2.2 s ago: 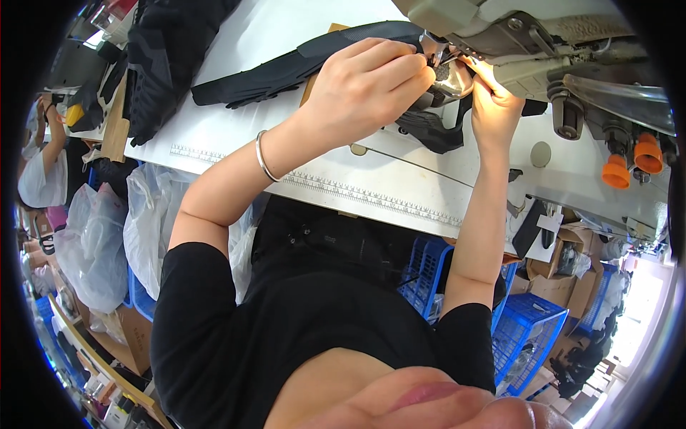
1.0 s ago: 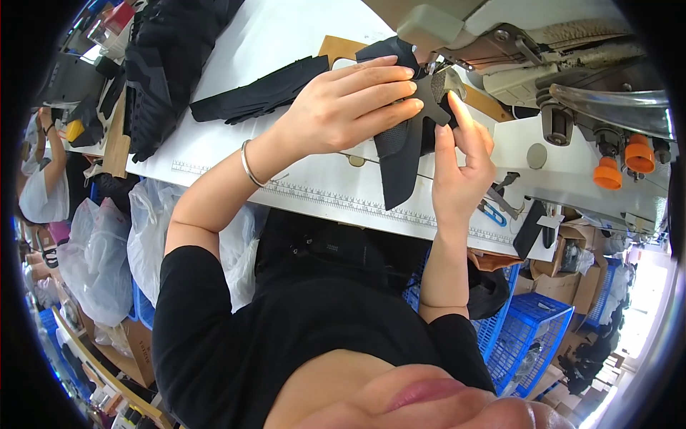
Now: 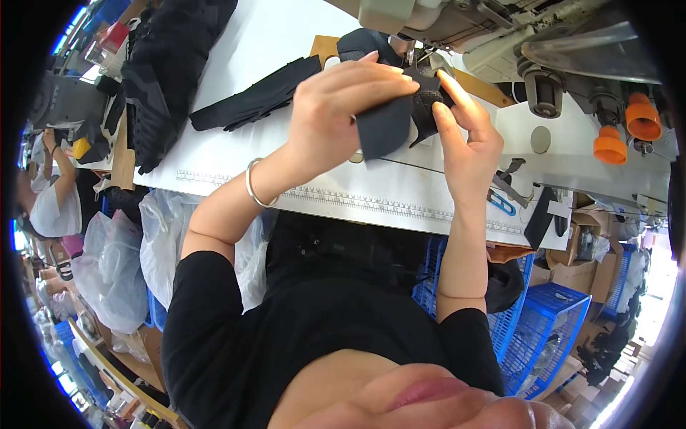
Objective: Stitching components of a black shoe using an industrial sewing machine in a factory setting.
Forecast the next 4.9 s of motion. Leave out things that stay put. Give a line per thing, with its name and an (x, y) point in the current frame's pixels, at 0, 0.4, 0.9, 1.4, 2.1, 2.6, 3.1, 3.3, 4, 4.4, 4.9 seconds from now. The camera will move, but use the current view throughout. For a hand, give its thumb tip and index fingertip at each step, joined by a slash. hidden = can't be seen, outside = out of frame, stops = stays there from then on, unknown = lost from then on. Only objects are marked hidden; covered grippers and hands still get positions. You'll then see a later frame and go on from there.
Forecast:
black shoe upper with overlay strip: (409, 107) (412, 101) (410, 98) (408, 102) (411, 96) (411, 96) (416, 104) (415, 107) (403, 106) (381, 49) (385, 52)
left hand: (394, 103)/(410, 84) (380, 117)/(405, 103) (387, 113)/(407, 100) (393, 118)/(405, 98) (396, 117)/(412, 104) (398, 117)/(409, 105) (400, 114)/(412, 103) (400, 109)/(413, 98) (376, 109)/(399, 82) (396, 115)/(406, 80) (392, 103)/(405, 82)
right hand: (432, 109)/(438, 77) (427, 113)/(430, 81) (428, 112)/(433, 78) (425, 111)/(432, 79) (428, 115)/(435, 82) (428, 120)/(436, 82) (427, 122)/(435, 83) (426, 121)/(436, 82) (410, 117)/(433, 78) (407, 110)/(431, 75) (404, 110)/(428, 74)

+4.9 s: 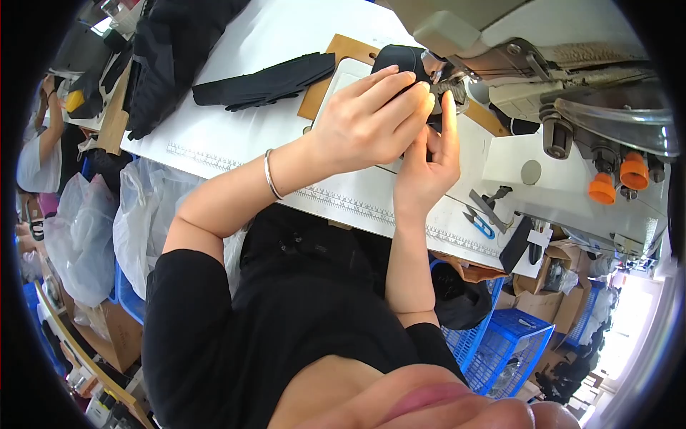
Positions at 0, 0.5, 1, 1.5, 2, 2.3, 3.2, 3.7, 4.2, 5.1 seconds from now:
black shoe upper with overlay strip: (407, 64) (407, 60) (426, 111) (432, 113) (434, 101) (407, 79) (407, 76) (418, 82) (412, 131) (410, 133)
left hand: (405, 114)/(422, 96) (407, 112)/(425, 95) (403, 111)/(423, 96) (398, 110)/(424, 97) (400, 111)/(427, 99) (407, 119)/(424, 104) (418, 112)/(424, 106) (400, 117)/(423, 98) (392, 98)/(421, 85) (403, 85)/(419, 79)
right hand: (413, 122)/(442, 94) (413, 120)/(450, 97) (406, 122)/(450, 99) (410, 126)/(451, 97) (407, 126)/(448, 97) (413, 134)/(446, 103) (442, 121)/(445, 100) (442, 118)/(443, 97) (438, 118)/(440, 99) (446, 107)/(445, 90)

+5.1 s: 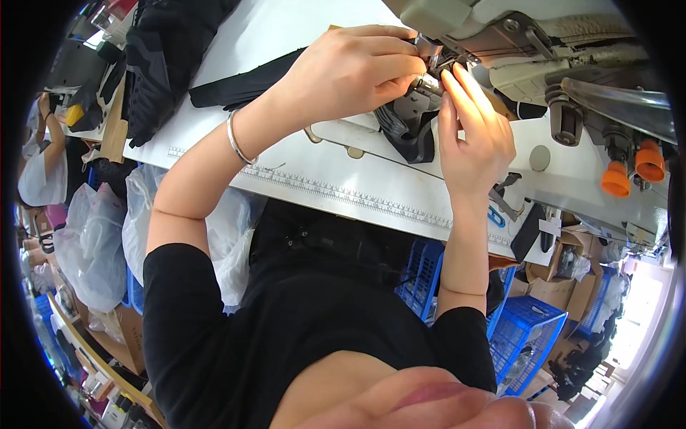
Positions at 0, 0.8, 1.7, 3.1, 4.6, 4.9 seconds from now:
black shoe upper with overlay strip: (411, 123) (407, 110) (416, 109) (433, 102) (423, 87) (420, 87)
left hand: (400, 74)/(416, 66) (379, 89)/(416, 74) (381, 87)/(415, 74) (411, 129)/(424, 95) (440, 131)/(437, 95) (443, 131)/(439, 91)
right hand: (447, 94)/(445, 77) (428, 113)/(432, 92) (432, 112)/(434, 92) (454, 106)/(452, 79) (479, 93)/(478, 75) (477, 98)/(480, 79)

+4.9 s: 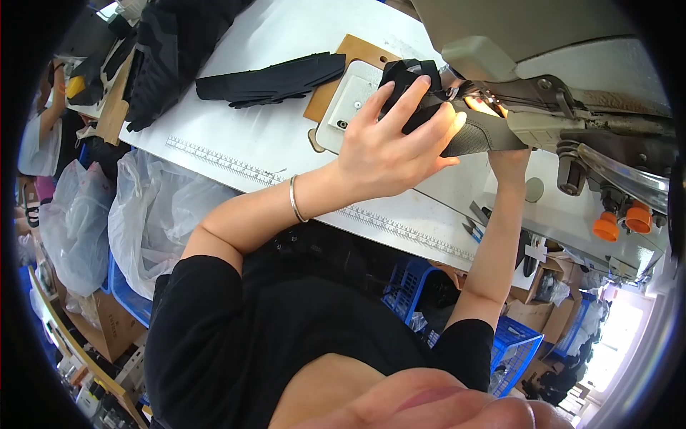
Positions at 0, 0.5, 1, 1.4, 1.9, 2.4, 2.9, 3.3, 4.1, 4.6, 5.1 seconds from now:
black shoe upper with overlay strip: (429, 109) (424, 96) (421, 92) (426, 89) (441, 124) (434, 145) (424, 149) (426, 150) (430, 145) (438, 143) (441, 142)
left hand: (447, 157)/(451, 119) (428, 143)/(447, 117) (425, 143)/(438, 120) (419, 135)/(436, 115) (412, 130)/(436, 111) (409, 127)/(433, 106) (418, 113)/(430, 98) (407, 123)/(427, 111) (408, 113)/(426, 108) (402, 116)/(423, 109) (402, 113)/(421, 107)
right hand: (480, 125)/(486, 108) (478, 138)/(483, 108) (474, 151)/(474, 117) (462, 162)/(468, 121) (446, 157)/(456, 119) (435, 153)/(452, 118) (416, 177)/(443, 148) (411, 182)/(433, 154) (414, 184)/(437, 156) (430, 176)/(450, 149) (441, 159)/(455, 136)

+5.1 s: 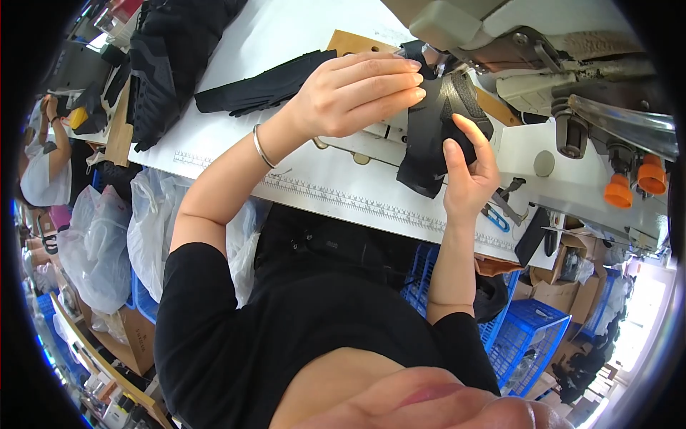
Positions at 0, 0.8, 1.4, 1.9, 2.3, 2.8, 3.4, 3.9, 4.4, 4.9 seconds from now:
black shoe upper with overlay strip: (439, 123) (450, 112) (449, 94) (447, 85) (418, 52) (334, 2) (223, 119) (228, 133) (236, 144) (227, 136)
left hand: (395, 99)/(412, 90) (395, 89)/(415, 75) (395, 84)/(417, 76) (403, 88)/(422, 79) (387, 99)/(398, 80) (299, 10)/outside (203, 139)/(208, 103) (203, 158)/(208, 124) (212, 157)/(220, 119) (183, 157)/(196, 126)
right hand: (443, 141)/(453, 116) (435, 132)/(460, 110) (438, 140)/(440, 101) (470, 117)/(458, 83) (475, 103)/(461, 72) (435, 143)/(427, 123) (190, 87)/(212, 95) (205, 79)/(218, 85) (192, 138)/(217, 134) (337, 142)/(315, 155)

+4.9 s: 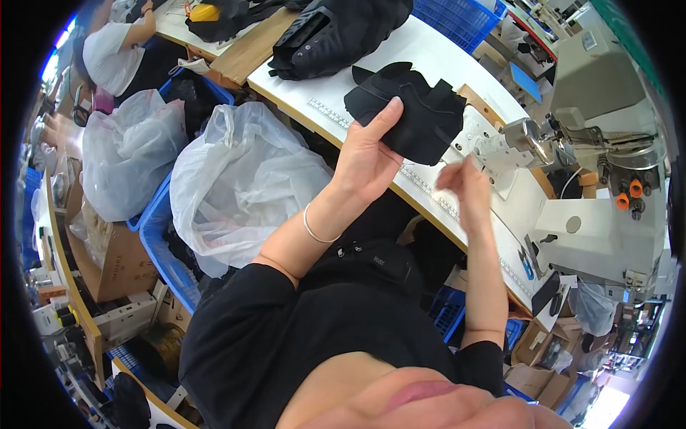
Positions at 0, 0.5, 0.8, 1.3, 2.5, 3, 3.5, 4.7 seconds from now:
black shoe upper with overlay strip: (409, 109) (318, 84) (316, 31) (343, 29) stops
black shoe upper: hidden hidden hidden hidden (474, 336) (490, 331) (518, 167) (527, 165)
black fabric strip: hidden hidden hidden hidden (441, 89) (425, 94) (476, 136) (504, 119)
left hand: (389, 99)/(398, 87) (229, 112)/(257, 117) (275, 90)/(244, 64) (347, 88)/(324, 49) (437, 83)/(443, 75) (448, 114)/(444, 92) (487, 144)/(506, 130) (504, 143)/(522, 143)
right hand: (467, 156)/(438, 161) (364, 100)/(355, 92) (316, 49)/(318, 56) (456, 258)/(453, 248) (486, 323)/(487, 320) (526, 339)/(531, 333) (520, 181)/(523, 166) (516, 177)/(519, 161)

